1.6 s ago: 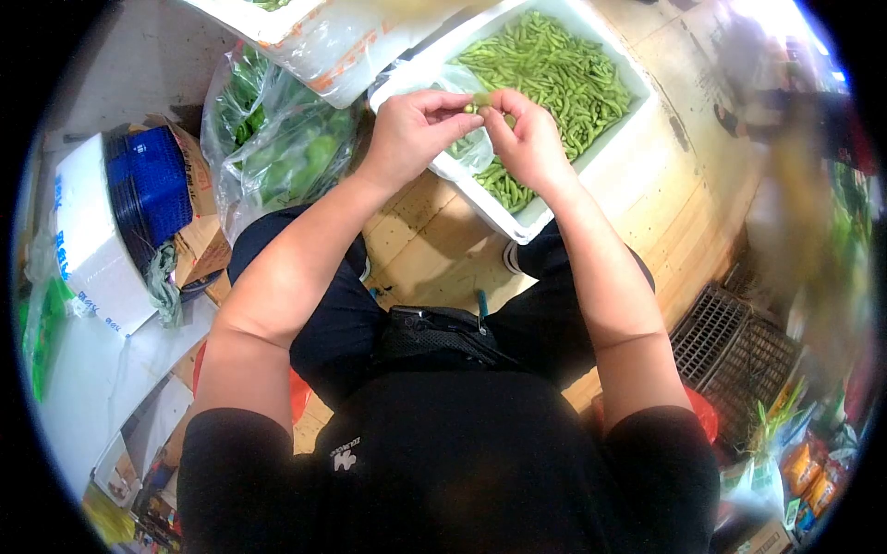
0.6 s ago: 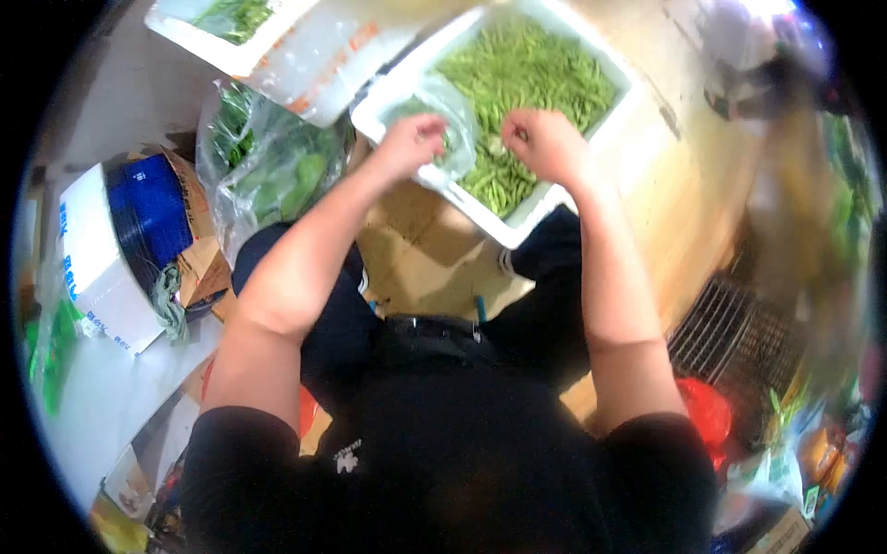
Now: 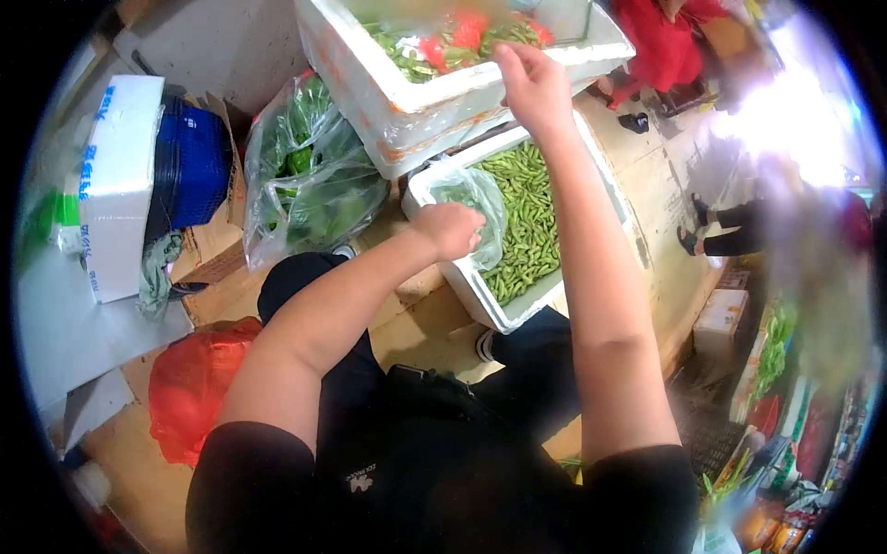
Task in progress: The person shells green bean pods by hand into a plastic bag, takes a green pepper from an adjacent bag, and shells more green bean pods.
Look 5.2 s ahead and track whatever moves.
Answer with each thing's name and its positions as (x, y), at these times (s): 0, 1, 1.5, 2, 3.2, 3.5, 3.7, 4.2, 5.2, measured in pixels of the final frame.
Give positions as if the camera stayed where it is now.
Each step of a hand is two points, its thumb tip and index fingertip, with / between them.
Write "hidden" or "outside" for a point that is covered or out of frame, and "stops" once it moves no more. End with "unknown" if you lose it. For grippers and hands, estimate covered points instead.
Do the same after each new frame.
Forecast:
green bean pod: hidden (533, 212) (526, 221) (522, 234) (527, 227) (516, 239) (521, 237) (529, 221) (500, 184)
left hand: (475, 238)/(480, 225) (527, 212)/(526, 204) (517, 226)/(518, 216) (519, 238)/(520, 231) (524, 228)/(522, 226) (514, 238)/(513, 233) (520, 236)/(519, 236) (522, 210)/(524, 217) (497, 178)/(506, 183)
right hand: (496, 60)/(495, 60) (542, 224)/(545, 203) (541, 231)/(540, 226) (532, 243)/(529, 241) (538, 237)/(536, 230) (528, 246)/(525, 244) (530, 248)/(526, 246) (538, 231)/(535, 226) (509, 256)/(509, 256)

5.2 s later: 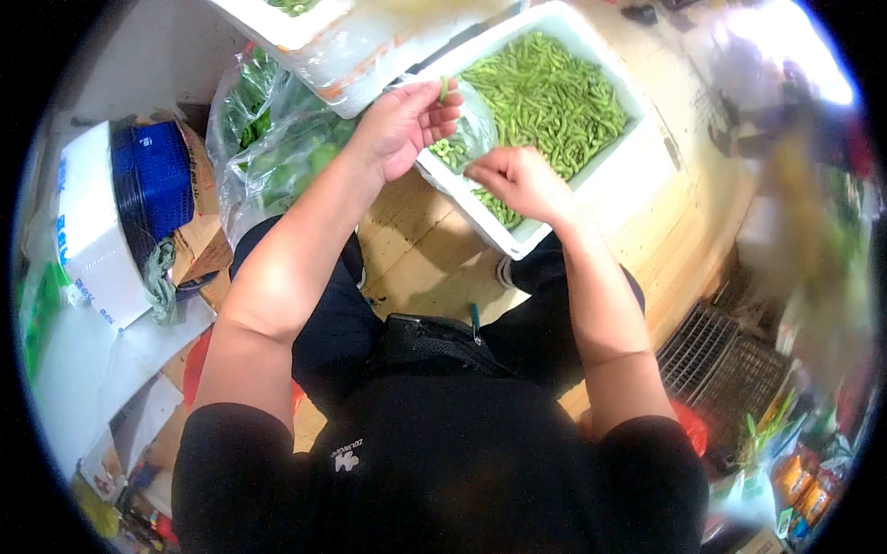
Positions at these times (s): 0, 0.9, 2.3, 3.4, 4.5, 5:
left hand: (435, 83)/(452, 87) (411, 86)/(419, 74) (473, 135)/(477, 118) (469, 121)/(482, 119) (479, 145)/(478, 143) (475, 136)/(476, 134)
right hand: (477, 175)/(479, 174) (442, 78)/(435, 61) (488, 127)/(480, 120) (501, 128)/(497, 124) (492, 145)/(484, 127) (492, 126)/(484, 117)

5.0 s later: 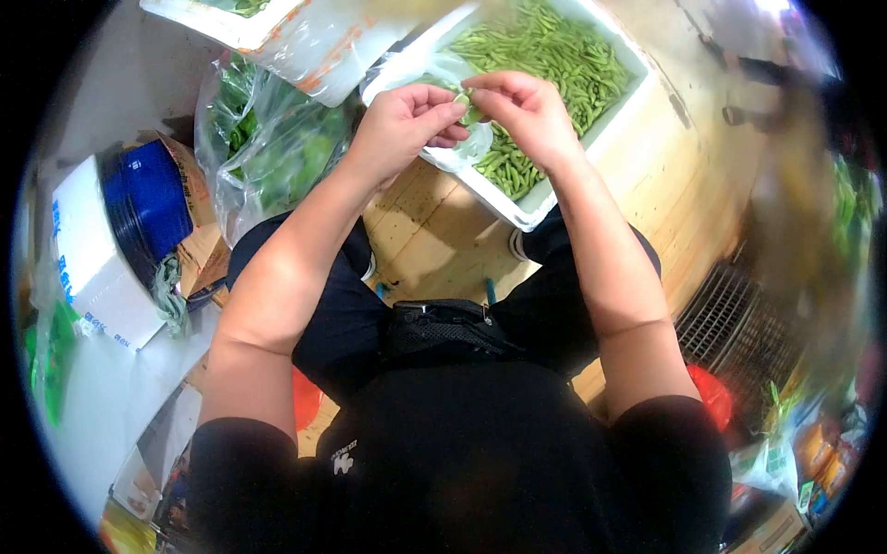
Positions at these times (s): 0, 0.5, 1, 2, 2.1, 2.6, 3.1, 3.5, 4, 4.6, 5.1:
green bean pod: (467, 105) (432, 95) (422, 94) (436, 96) (434, 97) (450, 148) hidden hidden hidden hidden hidden
left hand: (461, 108)/(463, 105) (415, 104)/(416, 100) (419, 106)/(420, 95) (412, 94)/(421, 92) (413, 94)/(420, 91) (439, 133)/(444, 127) (405, 127)/(411, 113) (421, 148)/(426, 136) (464, 156)/(465, 148) (455, 161)/(459, 144) (445, 132)/(457, 114)
right hand: (479, 95)/(469, 86) (459, 99)/(456, 88) (433, 105)/(425, 89) (463, 93)/(461, 76) (455, 92)/(451, 75) (460, 134)/(451, 126) unknown

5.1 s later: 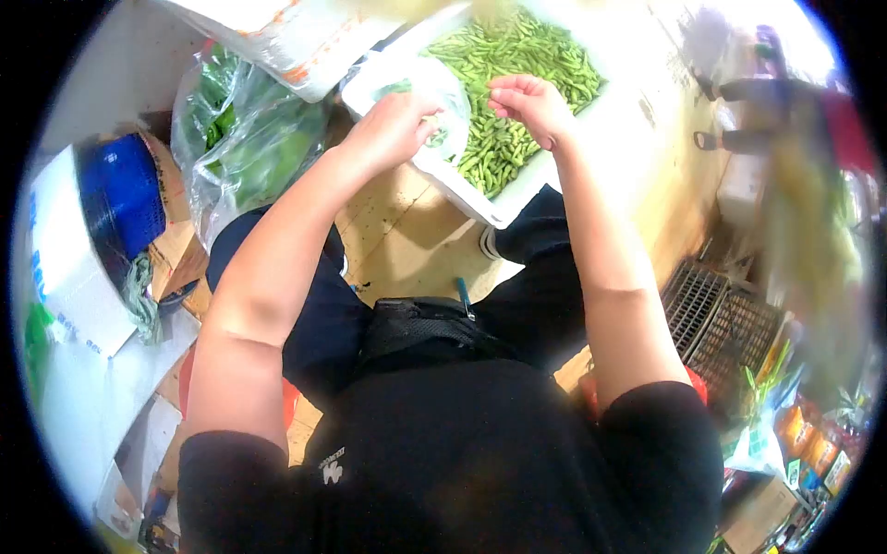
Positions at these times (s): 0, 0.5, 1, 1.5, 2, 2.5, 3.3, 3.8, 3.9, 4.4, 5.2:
green bean pod: hidden (440, 92) (438, 99) (435, 106) (447, 139) (445, 117) (445, 107) (438, 98) (437, 98) (435, 96) (456, 97)
left hand: (431, 126)/(442, 110) (422, 93)/(429, 87) (373, 65)/(378, 52) (423, 112)/(428, 98) (446, 146)/(442, 149) (447, 107)/(440, 132) (438, 94)/(442, 117) (428, 83)/(436, 103) (426, 83)/(434, 101) (422, 85)/(430, 101) (444, 89)/(457, 101)
right hand: (496, 93)/(492, 87) (467, 51)/(459, 50) outside (446, 114)/(445, 100) (457, 153)/(465, 146) (455, 122)/(464, 122) (455, 115)/(456, 118) (447, 105)/(452, 113) (447, 105)/(451, 111) (446, 97)/(451, 110) (484, 69)/(468, 82)

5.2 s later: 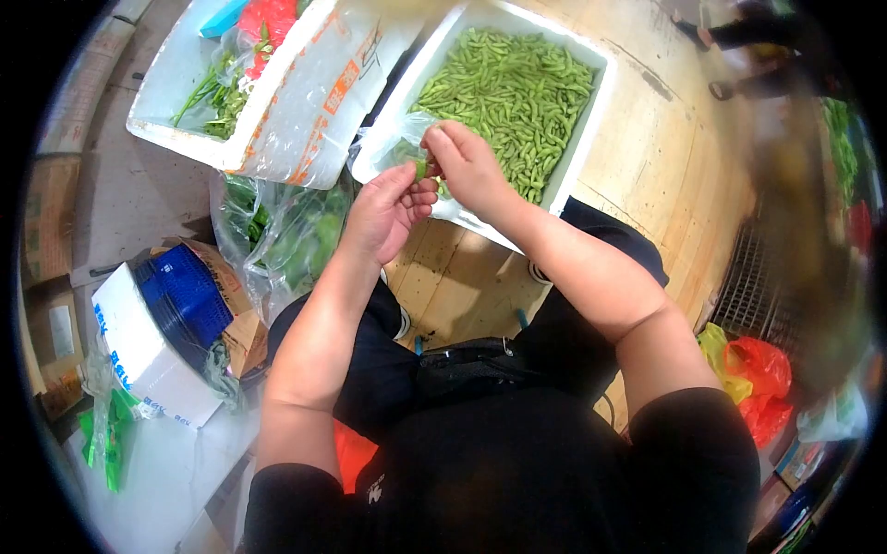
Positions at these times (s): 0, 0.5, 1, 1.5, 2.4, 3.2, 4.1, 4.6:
green bean pod: (420, 168) (418, 177) (415, 170) (411, 162) (401, 173) stops
left hand: (406, 165)/(423, 170) (400, 178)/(414, 163) (399, 166)/(416, 156) (407, 170)/(408, 155) (417, 175)/(415, 165) (420, 173)/(422, 164) (409, 170)/(414, 167) (414, 173)/(414, 171)
right hand: (433, 133)/(427, 148) (434, 141)/(419, 134) (418, 166)/(417, 163) (422, 157)/(419, 160) (422, 166)/(417, 164) (432, 163)/(432, 161) (432, 168)/(416, 156) (424, 172)/(418, 158)

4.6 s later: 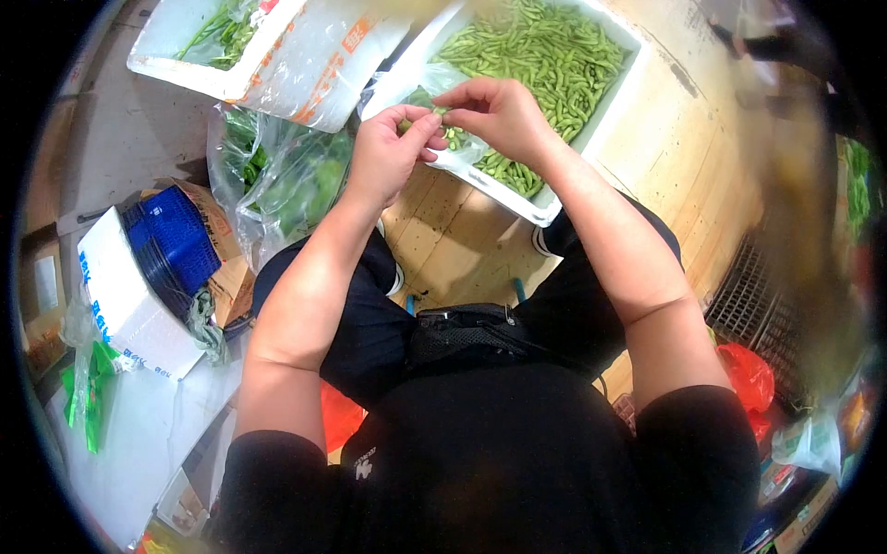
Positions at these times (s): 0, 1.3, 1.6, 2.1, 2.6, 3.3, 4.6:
green bean pod: (427, 118) (408, 127) (370, 93) (291, 31) hidden hidden hidden
small green bean piece: hidden (447, 88) (459, 80) (457, 89) (494, 86) (474, 106) (457, 114)
left hand: (436, 118)/(436, 117) (438, 120)/(439, 123) (435, 116)/(438, 127) (284, 42)/(294, 43) (196, 38)/(189, 36) (465, 113)/(462, 97) (457, 125)/(451, 116)
right hand: (448, 119)/(442, 104) (461, 85)/(444, 92) (473, 75)/(456, 86) (470, 87)/(458, 84) (508, 90)/(499, 84) (488, 110)/(480, 110) (470, 115)/(458, 106)

